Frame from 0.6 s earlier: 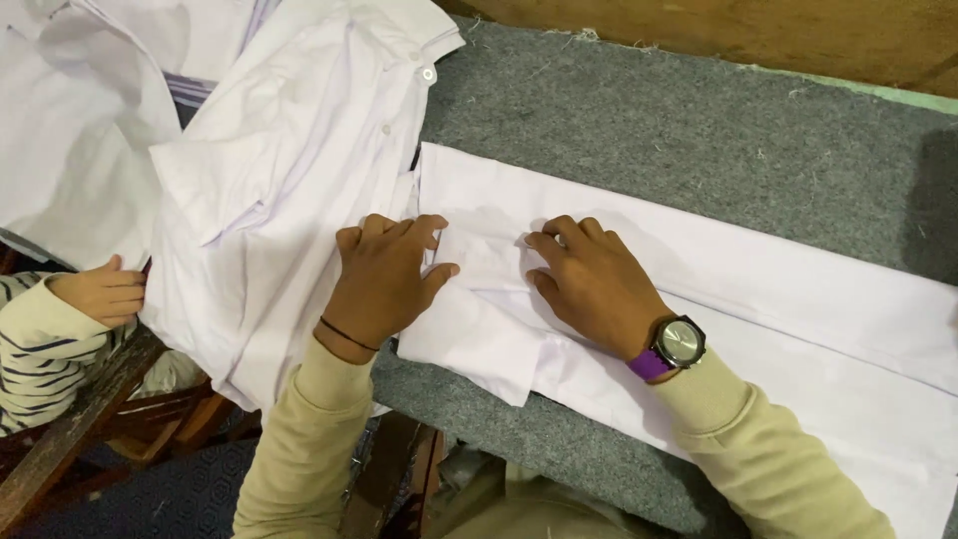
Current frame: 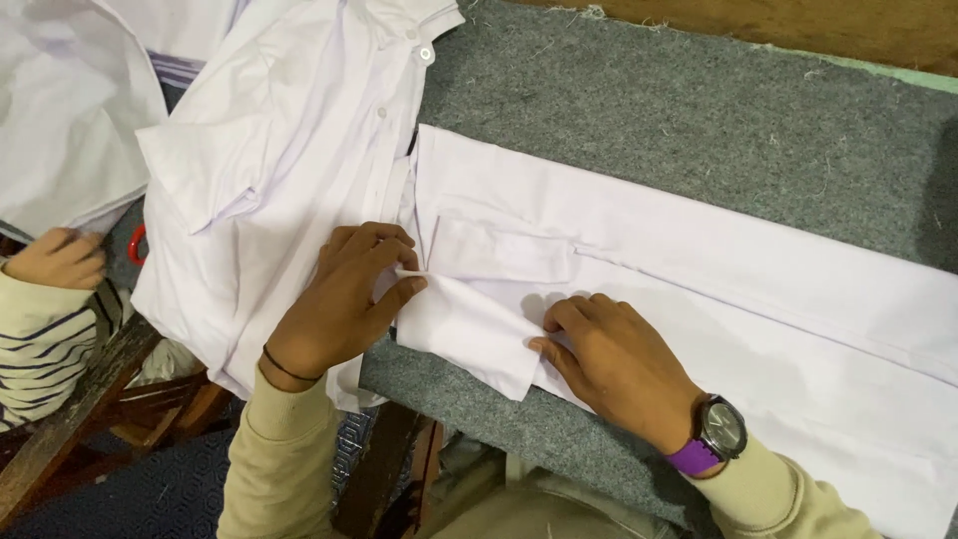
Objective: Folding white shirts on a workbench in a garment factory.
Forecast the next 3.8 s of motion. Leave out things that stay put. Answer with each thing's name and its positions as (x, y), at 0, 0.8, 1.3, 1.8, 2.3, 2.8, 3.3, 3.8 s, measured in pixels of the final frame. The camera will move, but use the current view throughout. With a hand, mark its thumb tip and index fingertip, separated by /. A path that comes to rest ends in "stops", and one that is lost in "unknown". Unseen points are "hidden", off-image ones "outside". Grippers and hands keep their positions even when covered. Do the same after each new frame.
white shirt folded into a long strip: (681, 311) (682, 316) (676, 323) (663, 319) (657, 319) (668, 331) (657, 329) (672, 335)
left hand: (410, 281)/(418, 272) (422, 250)/(412, 187) (497, 275)/(492, 222) (512, 294)/(482, 215) (391, 311)/(362, 298) (373, 310)/(350, 327) (405, 296)/(385, 279) (394, 270)/(380, 277)
right hand: (542, 344)/(548, 333) (572, 354)/(562, 307) (663, 380)/(691, 380) (852, 418)/(878, 424) (746, 459)/(807, 396) (770, 470)/(833, 408) (693, 390)/(726, 329) (573, 250)/(598, 241)

